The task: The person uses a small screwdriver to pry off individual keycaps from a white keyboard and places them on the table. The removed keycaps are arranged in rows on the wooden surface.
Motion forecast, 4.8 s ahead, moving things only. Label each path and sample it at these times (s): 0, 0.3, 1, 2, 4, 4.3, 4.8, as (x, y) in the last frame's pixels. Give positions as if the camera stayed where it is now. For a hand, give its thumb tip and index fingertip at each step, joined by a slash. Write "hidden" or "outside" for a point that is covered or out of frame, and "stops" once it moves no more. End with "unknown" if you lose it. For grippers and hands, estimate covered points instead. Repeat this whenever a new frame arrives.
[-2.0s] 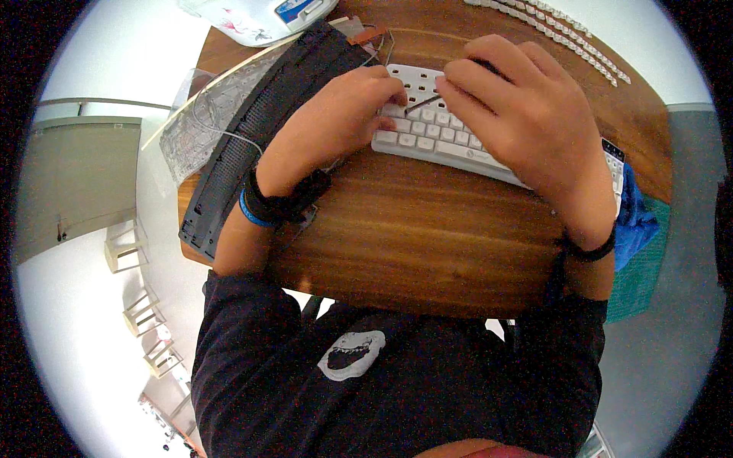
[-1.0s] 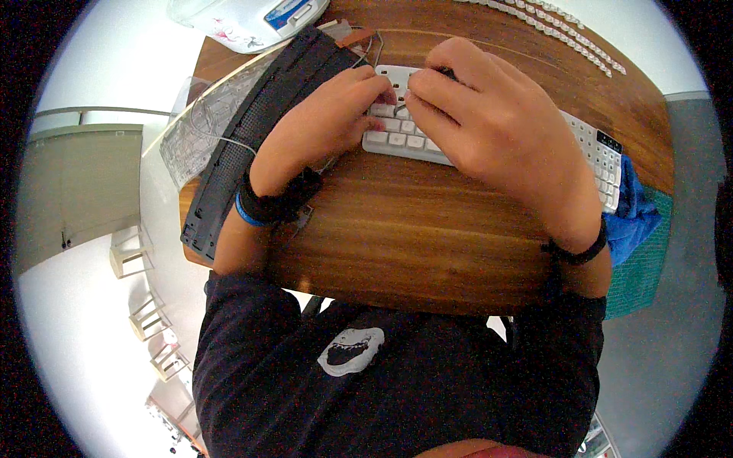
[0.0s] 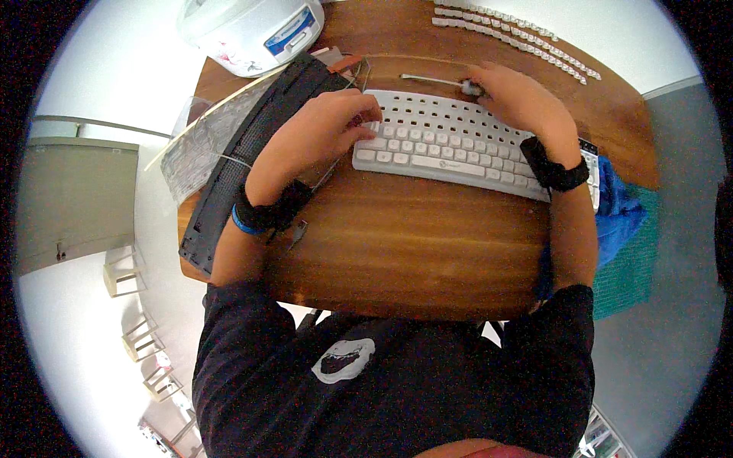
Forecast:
small screwdriver with gray and black handle: (460, 85) (457, 83) (447, 80) (447, 80) (456, 89) stops
wide white keycap: (369, 127) (383, 112) (470, 77) (448, 22) hidden hidden hidden
left hand: (369, 133)/(372, 115) (385, 124)/(378, 103) (372, 154)/(385, 125) (376, 148)/(383, 125) (383, 161)/(390, 129) stops
right hand: (481, 95)/(469, 77) (418, 119)/(404, 92) (472, 72)/(467, 63) (458, 34)/(451, 28) (483, 100)/(476, 82) (486, 97)/(478, 77) (484, 99)/(479, 83)

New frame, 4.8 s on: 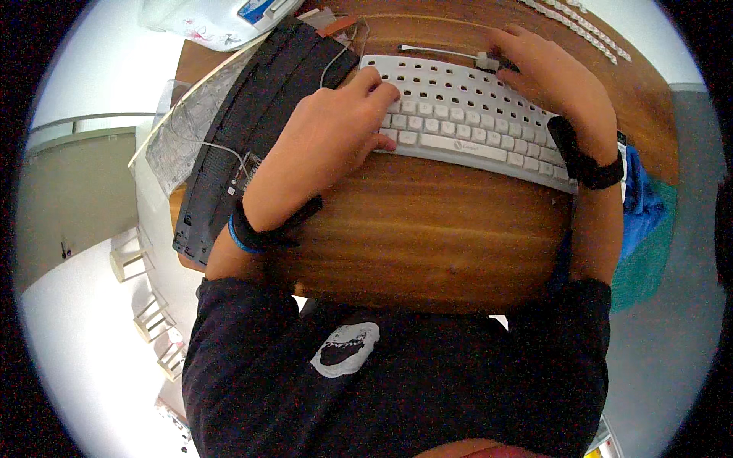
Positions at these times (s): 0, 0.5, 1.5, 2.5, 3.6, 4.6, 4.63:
small screwdriver with gray and black handle: (473, 57) (484, 54) (428, 81) (469, 87) (470, 90) (471, 60) (469, 61)
right hand: (505, 68)/(499, 50) (514, 64)/(506, 47) (478, 84)/(465, 46) (517, 90)/(507, 61) (511, 90)/(513, 70) (499, 72)/(490, 50) (492, 74)/(482, 51)

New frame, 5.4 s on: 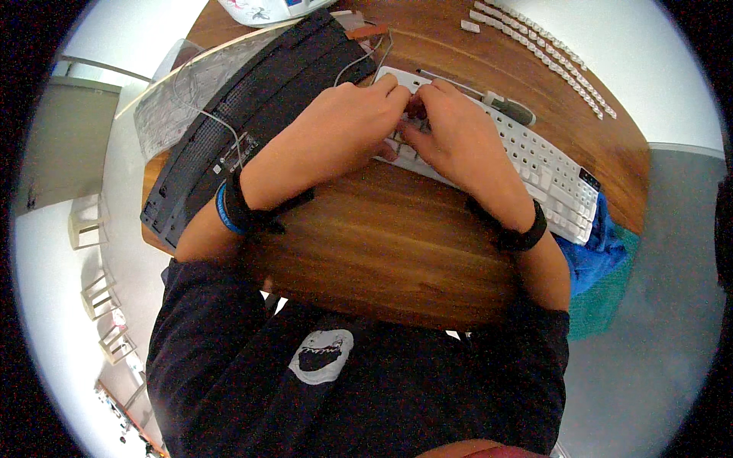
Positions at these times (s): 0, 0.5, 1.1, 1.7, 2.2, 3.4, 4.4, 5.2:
small screwdriver with gray and black handle: (482, 95) (482, 95) (482, 95) (481, 98) (509, 121) (498, 161) (513, 186) (553, 156)
small white keycap: hidden (476, 85) (495, 40) stops
left hand: (385, 143)/(392, 105) (383, 143)/(406, 105) (395, 147)/(412, 110) (391, 144)/(409, 109) (400, 143)/(421, 113) (400, 141)/(416, 106) (403, 132)/(412, 106) (440, 104)/(436, 87)
right hand: (408, 126)/(423, 111) (471, 92)/(484, 78) (493, 46)/(507, 40) (503, 108)/(500, 88) (533, 113)/(524, 89) (518, 148)/(512, 123) (527, 144)/(505, 111) (549, 144)/(542, 123)

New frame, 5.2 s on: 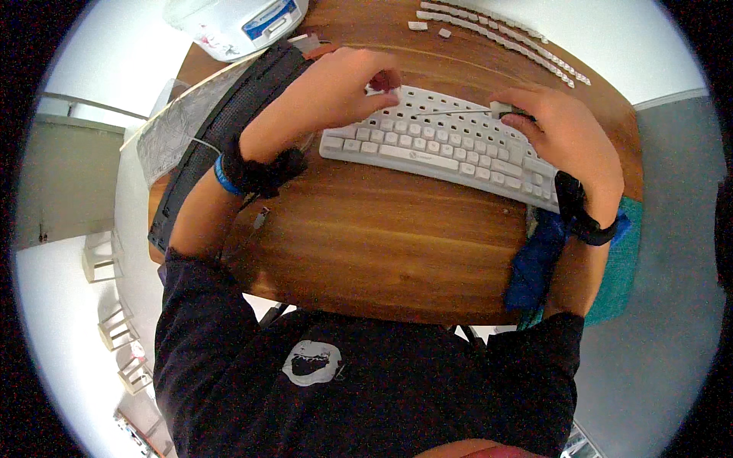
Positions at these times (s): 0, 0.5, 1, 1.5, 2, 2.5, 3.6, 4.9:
small screwdriver with gray and black handle: (488, 110) (513, 107) (513, 107) (507, 109) (505, 109) (506, 110) (507, 111) (447, 108)
small white keycap: (376, 89) (411, 67) (439, 51) (462, 40) (455, 36) stops
left hand: (396, 101)/(391, 87) (452, 53)/(453, 50) (439, 65)/(438, 64) (447, 54)/(457, 42) (415, 46)/(420, 32) (415, 46)/(412, 38) (448, 56)/(460, 41) (391, 126)/(387, 112)
right hand: (513, 117)/(502, 98) (533, 117)/(528, 96) (535, 117)/(527, 96) (529, 118)/(522, 97) (527, 120)/(519, 97) (525, 120)/(520, 98) (526, 122)/(521, 100) (486, 120)/(458, 90)

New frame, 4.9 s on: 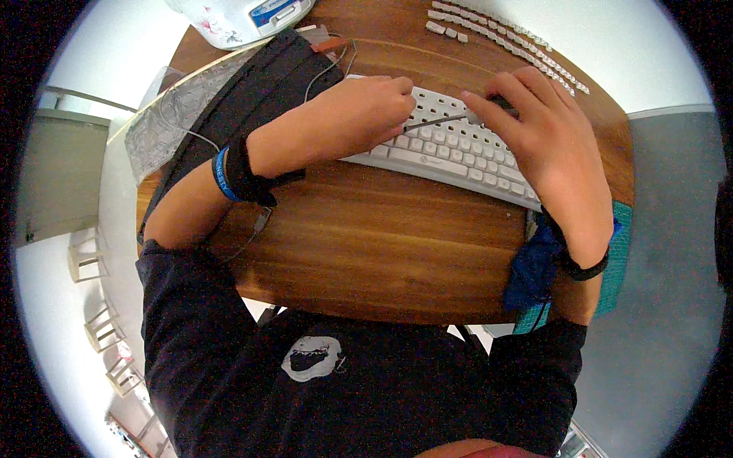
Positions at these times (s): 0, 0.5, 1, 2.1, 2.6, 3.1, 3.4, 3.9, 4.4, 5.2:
small screwdriver with gray and black handle: (465, 116) (457, 114) (461, 116) (501, 132) (498, 134) (500, 134) (498, 127) (483, 120) (469, 121) (492, 143)
left hand: (399, 127)/(395, 112) (400, 124)/(393, 111) (397, 126)/(397, 111) (479, 54)/(482, 44) (467, 47)/(475, 39) (466, 48)/(465, 36) (419, 102)/(422, 93) (400, 131)/(401, 121) (404, 130)/(408, 117) (405, 130)/(408, 115)
right hand: (502, 130)/(478, 99) (492, 127)/(471, 98) (489, 131)/(475, 103) (521, 143)/(515, 122) (521, 146)/(513, 123) (526, 143)/(513, 122) (528, 135)/(514, 112) (517, 135)/(499, 108) (503, 136)/(476, 107) (513, 153)/(509, 132)

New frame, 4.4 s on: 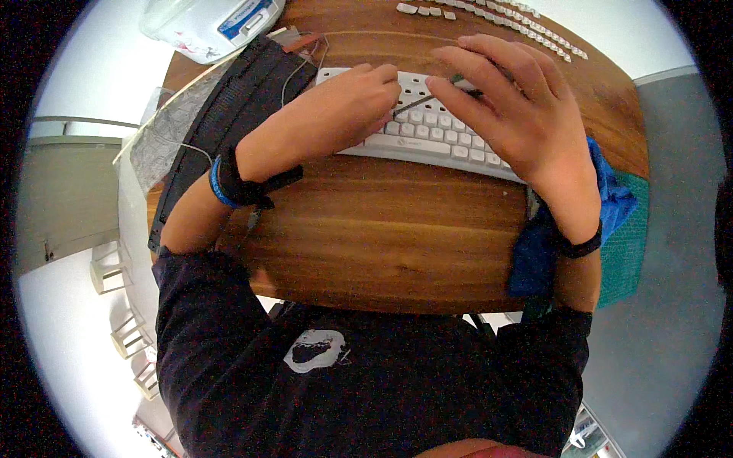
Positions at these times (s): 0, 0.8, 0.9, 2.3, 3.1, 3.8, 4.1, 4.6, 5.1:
small screwdriver with gray and black handle: (435, 95) (477, 118) (480, 119) (491, 118) (475, 91) (459, 93) (454, 97) (451, 98) (460, 98)
small white keycap: hidden (391, 116) (393, 114) (462, 18) stops
left hand: (384, 116)/(387, 102) (384, 115)/(385, 100) (385, 114)/(385, 99) (451, 21)/(454, 5) (396, 113)/(402, 100) (397, 107)/(394, 102) (397, 107)/(395, 103) (397, 110)/(405, 103) (393, 111)/(395, 102)
right hand: (478, 106)/(439, 79) (502, 125)/(495, 104) (503, 126)/(496, 105) (516, 118)/(512, 109) (516, 98)/(489, 76) (506, 111)/(460, 74) (508, 113)/(455, 79) (512, 110)/(452, 79) (512, 111)/(470, 81)

